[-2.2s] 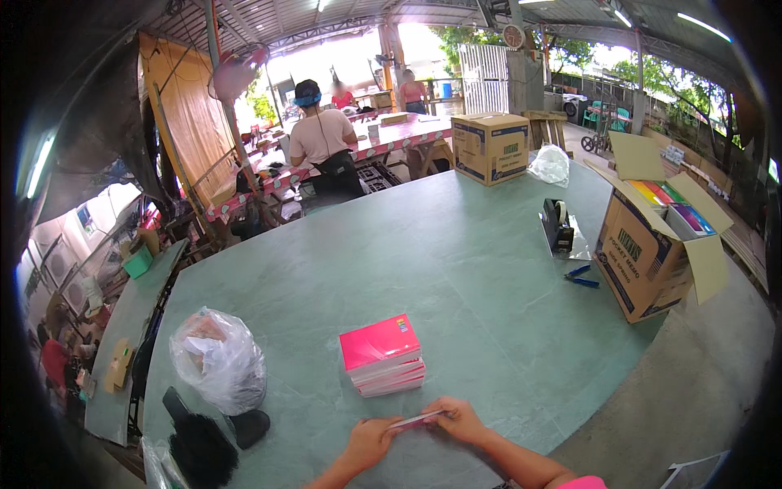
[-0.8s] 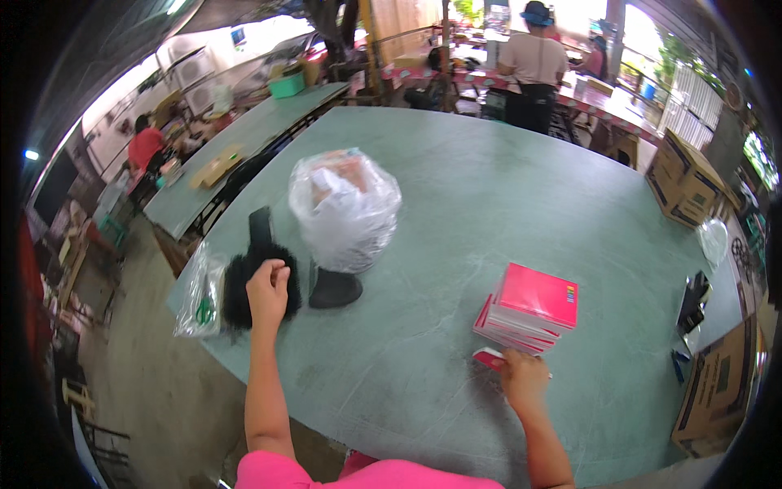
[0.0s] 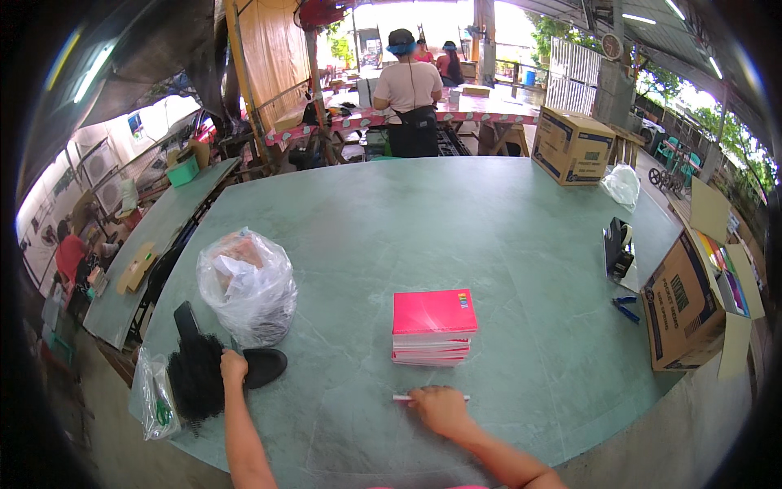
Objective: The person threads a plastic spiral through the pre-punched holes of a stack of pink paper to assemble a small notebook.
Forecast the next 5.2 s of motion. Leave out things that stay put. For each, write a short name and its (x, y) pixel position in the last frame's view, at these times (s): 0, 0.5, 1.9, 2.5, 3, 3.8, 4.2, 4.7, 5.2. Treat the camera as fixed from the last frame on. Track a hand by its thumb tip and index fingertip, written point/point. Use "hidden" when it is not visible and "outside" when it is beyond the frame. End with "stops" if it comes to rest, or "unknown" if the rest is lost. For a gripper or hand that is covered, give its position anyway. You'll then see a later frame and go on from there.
small pink notebook: (430, 399) (428, 385) (413, 392) (412, 390) (416, 393) (422, 383) (420, 383) (420, 389) (421, 391)
black rubber pad: (264, 367) (264, 367) (264, 367) (264, 367) (264, 367) (298, 349) (366, 377) (371, 387) (395, 443)
black plastic spiral coil: hidden (227, 372) (355, 416) (352, 397) (347, 397) (367, 367) (365, 374) (362, 372) (362, 389)
left hand: (236, 358)/(230, 357) (216, 341)/(210, 332) (372, 396)/(373, 393) (371, 400)/(369, 389) (332, 382)/(335, 371) (281, 337)/(266, 325) (366, 376)/(368, 360) (363, 382)/(362, 368) (387, 399)/(384, 386)
right hand: (412, 406)/(418, 401) (412, 390)/(418, 387) (397, 398)/(392, 391) (385, 397)/(388, 387) (383, 397)/(385, 388) (431, 387)/(434, 380) (428, 389)/(426, 379) stops

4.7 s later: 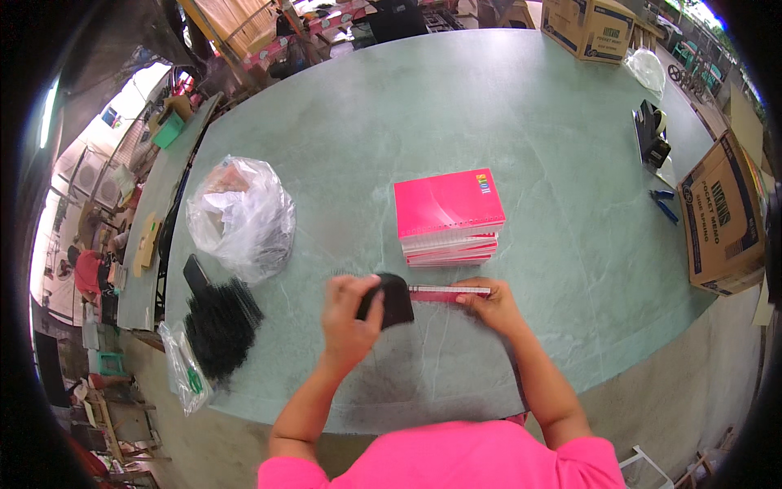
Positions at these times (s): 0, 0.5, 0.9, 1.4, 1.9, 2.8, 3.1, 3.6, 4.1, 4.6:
small pink notebook: (447, 295) (448, 298) (428, 296) (426, 300) (440, 300) (442, 296) (438, 295) (438, 288) (442, 291) (446, 294)
black rubber pad: (389, 302) (424, 363) (424, 363) (424, 363) (424, 363) (424, 363) (429, 365) (405, 317) (408, 308) (417, 309)
black plastic spiral coil: (379, 282) (380, 304) (374, 306) (363, 311) (381, 305) (379, 299) (370, 309) (375, 280) (377, 287) (381, 293)
left hand: (377, 298)/(373, 283) (410, 313)/(404, 298) (405, 303)/(401, 292) (403, 306)/(396, 297) (404, 305)/(397, 297) (403, 305)/(389, 292) (440, 342)/(432, 317) (394, 302)/(392, 286) (401, 299)/(400, 286) (409, 299)/(407, 287)
right hand: (455, 300)/(450, 289) (456, 301)/(450, 289) (432, 304)/(422, 288) (427, 308)/(417, 295) (412, 306)/(413, 294) (416, 300)/(410, 287) (414, 299)/(407, 288) (452, 290)/(447, 281) (450, 296)/(444, 286) (449, 300)/(441, 288)

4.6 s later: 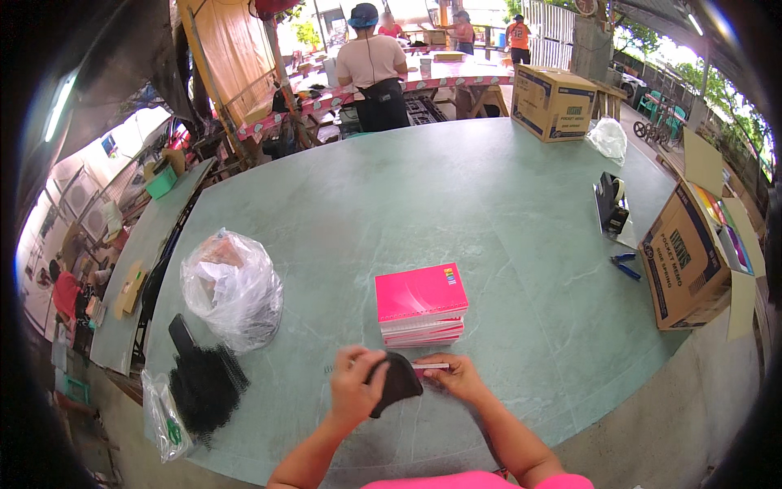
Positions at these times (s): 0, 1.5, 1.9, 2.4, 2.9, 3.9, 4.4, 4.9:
black rubber pad: (395, 381) (408, 413) stops
black plastic spiral coil: (362, 368) (380, 368) (378, 367) (378, 372) (386, 372) (391, 366) stops
left hand: (388, 373)/(386, 362) (409, 372)/(409, 366) (411, 373)/(414, 359) (413, 372)/(411, 364) (418, 372)/(416, 360) (421, 368)/(419, 355) stops
right hand: (423, 374)/(416, 364) (425, 369)/(426, 361) (427, 370)/(426, 362) (426, 370)/(425, 364) (428, 369)/(430, 358) (430, 367)/(435, 352) (430, 367)/(431, 358) (429, 366)/(429, 357)

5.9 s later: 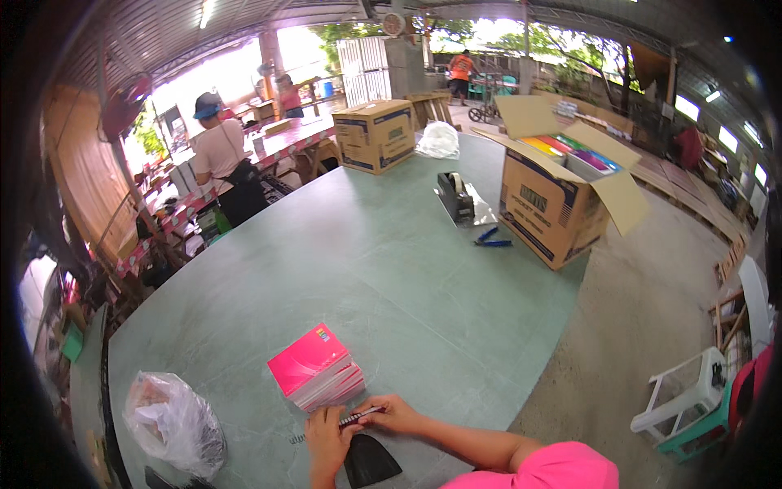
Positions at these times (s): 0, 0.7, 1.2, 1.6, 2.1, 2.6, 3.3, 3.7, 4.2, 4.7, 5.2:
black plastic spiral coil: (330, 427) (343, 416) (342, 419) (339, 417) (341, 418) (348, 413) (340, 410) (338, 410) (338, 417) stops
left hand: (352, 424)/(343, 415) (356, 419)/(347, 409) (355, 420)/(344, 414) (349, 420)/(338, 411) (352, 419)/(340, 409) (353, 420)/(343, 412) (367, 408)/(357, 393) (372, 403)/(366, 395) (371, 405)/(365, 401) (369, 407)/(362, 402) (358, 412)/(352, 404)
right hand: (361, 420)/(354, 413) (367, 414)/(360, 404) (370, 410)/(366, 404) (359, 407)/(351, 400) (365, 406)/(356, 401) (368, 401)/(360, 397) (366, 405)/(364, 406) stops

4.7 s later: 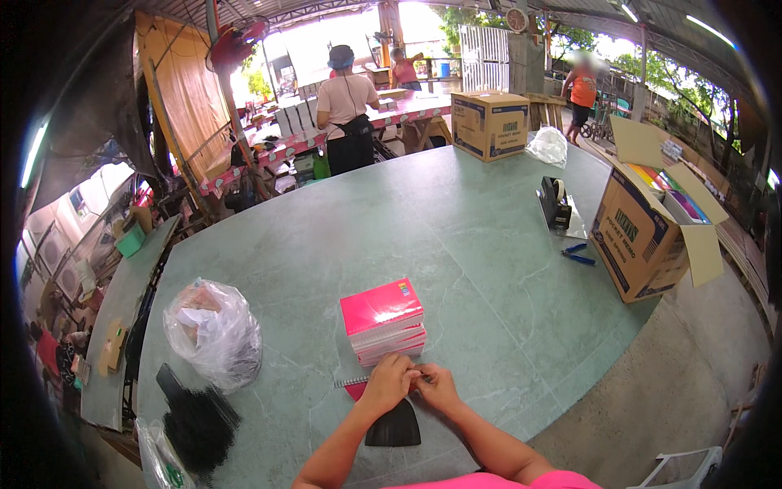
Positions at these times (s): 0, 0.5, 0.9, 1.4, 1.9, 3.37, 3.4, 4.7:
small pink notebook: (380, 385) (380, 382) (376, 384) (375, 382) (419, 386) (500, 330) stops
small pink notebook: (381, 307) (381, 307) (381, 307) (381, 307) (381, 307) (380, 306) (381, 306) (409, 387)
black plastic spiral coil: (378, 378) (373, 375) (373, 377) (371, 376) (404, 380) (483, 332) stops
left hand: (413, 374)/(408, 367) (401, 375)/(397, 366) (405, 372)/(404, 367) (405, 374)/(401, 368) (419, 383)/(416, 377) (374, 334)/(367, 318) (374, 334)/(367, 318) (394, 393)/(392, 386)
right hand: (409, 378)/(409, 371) (409, 373)/(406, 368) (409, 372)/(401, 369) (404, 381)/(400, 375) (432, 383)/(430, 376) (517, 282)/(527, 245) (523, 275)/(542, 239) (416, 389)/(410, 382)

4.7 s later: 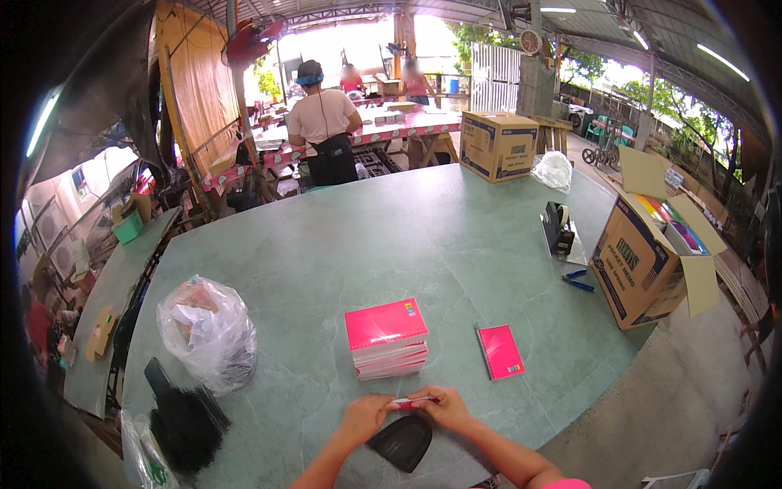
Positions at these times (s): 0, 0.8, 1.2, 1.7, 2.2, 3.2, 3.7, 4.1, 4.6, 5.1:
black plastic spiral coil: hidden hidden hidden hidden hidden hidden (231, 414) (228, 412) (228, 408) (281, 420)
left hand: (392, 409)/(389, 402) (391, 410)/(387, 404) (253, 393)/(248, 389) (224, 412)/(213, 415) (228, 406)/(213, 405) (217, 401)/(207, 403) (227, 406)/(215, 404) (221, 399)/(215, 400) (216, 387)/(223, 393) (288, 393)/(287, 396)

